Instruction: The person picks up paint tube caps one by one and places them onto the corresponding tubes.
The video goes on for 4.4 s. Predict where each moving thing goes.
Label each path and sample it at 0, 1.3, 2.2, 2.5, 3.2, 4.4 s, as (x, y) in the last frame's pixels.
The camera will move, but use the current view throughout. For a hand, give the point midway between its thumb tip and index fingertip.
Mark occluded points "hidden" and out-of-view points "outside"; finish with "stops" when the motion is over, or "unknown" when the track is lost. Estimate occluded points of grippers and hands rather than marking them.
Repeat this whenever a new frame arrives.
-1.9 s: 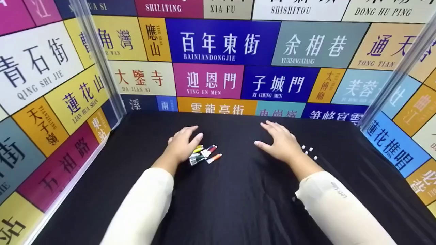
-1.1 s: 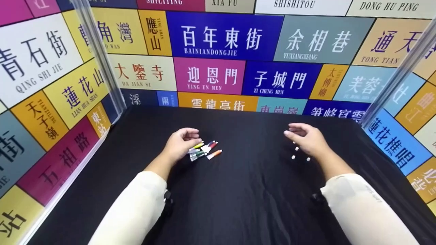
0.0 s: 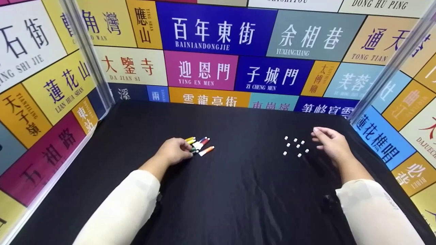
black paint tube: (195, 153) (194, 154) (199, 142) (202, 139) (215, 132) (234, 130)
small white cap: (307, 150) (307, 151) (302, 140) (294, 134) (274, 125) (261, 123)
left hand: (196, 150) (197, 154) (202, 141) (207, 139) (223, 130) (240, 128)
right hand: (317, 127) (309, 148) (304, 137) (296, 129) (276, 122) (264, 119)

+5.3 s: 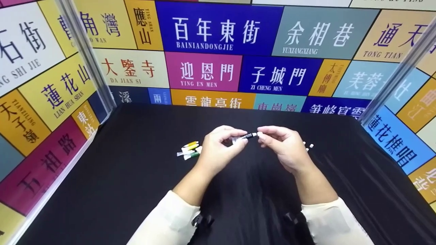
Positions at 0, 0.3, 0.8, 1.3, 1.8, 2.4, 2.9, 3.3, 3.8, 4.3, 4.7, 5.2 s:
black paint tube: (245, 137) (244, 138) (245, 141) (246, 143) (246, 143) (246, 142) (246, 143) (246, 142) (246, 143) (247, 147) (253, 162) (262, 186)
small white cap: (260, 134) (257, 136) (257, 138) (258, 140) (259, 139) (258, 139) (258, 139) (258, 140) (258, 139) (258, 142) (262, 160) (272, 186)
left hand: (251, 134) (252, 135) (252, 137) (253, 140) (253, 139) (253, 139) (253, 139) (253, 139) (254, 140) (255, 145) (258, 161) (266, 185)
right hand: (263, 131) (262, 133) (261, 136) (263, 139) (265, 133) (260, 137) (262, 133) (261, 138) (261, 137) (263, 139) (282, 126) (303, 122)

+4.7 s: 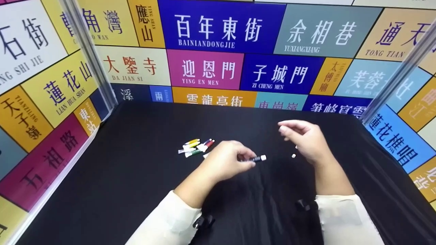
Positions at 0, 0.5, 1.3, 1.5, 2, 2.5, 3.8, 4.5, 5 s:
black paint tube: (254, 159) (264, 184) (257, 209) stops
orange paint tube: (206, 155) (206, 155) (206, 155) (206, 155) (206, 155) hidden (215, 152) (222, 146) (232, 144)
small white cap: (263, 157) (273, 184) (266, 209) stops
small white cap: hidden (309, 157) (309, 157) (309, 157) (309, 157) (310, 158) (310, 149) (311, 140) (311, 137)
left hand: (259, 159) (267, 182) (259, 207) (258, 209) (258, 194) (227, 148) (220, 151) (230, 144) (240, 142)
right hand: (284, 124) (305, 121) (318, 134) (317, 138) (312, 148) (310, 153) (310, 144) (313, 135) (313, 132)

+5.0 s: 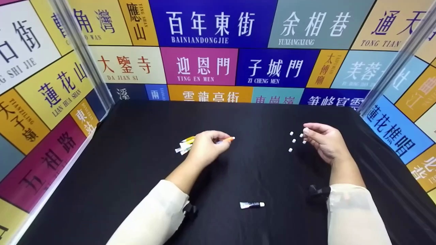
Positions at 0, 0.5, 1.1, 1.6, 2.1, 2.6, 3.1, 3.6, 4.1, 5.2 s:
orange paint tube: (227, 140) (237, 141) (244, 143) (247, 143) stops
small white cap: (306, 130) (301, 127) (292, 124) (278, 130) (268, 136) (261, 142) (260, 143) (262, 144) (260, 141) (260, 141)
left hand: (235, 138) (247, 137) (253, 139) (256, 139) stops
right hand: (308, 126) (304, 123) (295, 122) (283, 128) (273, 135) (267, 139) stops

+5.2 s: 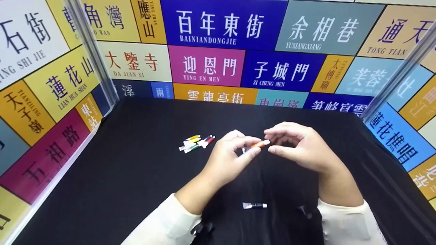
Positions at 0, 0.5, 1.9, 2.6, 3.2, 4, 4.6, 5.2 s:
orange paint tube: (256, 145) (256, 145) (259, 165) (254, 187) (253, 192) stops
small white cap: (267, 142) (266, 142) (268, 163) (261, 187) (262, 193) stops
small white cap: hidden hidden (307, 145) (307, 145) (307, 145) (306, 146) (308, 142) (301, 134)
left hand: (265, 142) (265, 143) (262, 166) (255, 188) (255, 192) (252, 176) (216, 143) (199, 143)
right hand: (272, 140) (269, 140) (299, 119) (311, 127) (311, 136) (308, 141) (311, 136) (302, 128)

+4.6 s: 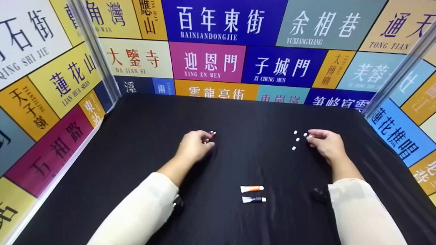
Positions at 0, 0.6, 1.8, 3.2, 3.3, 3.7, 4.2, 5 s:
green paint tube: (194, 143) (194, 143) (199, 139) (239, 139) (241, 140) (245, 144) (247, 147) (248, 149)
small white cap: (308, 137) (300, 130) (294, 124) (281, 129) (279, 131) (269, 138) (262, 144) (262, 145)
left hand: (217, 139) (200, 138) (204, 140) (245, 137) (247, 138) (252, 140) (254, 143) (257, 146)
right hand: (311, 131) (303, 124) (298, 118) (285, 127) (283, 129) (273, 137) (267, 142) (267, 145)

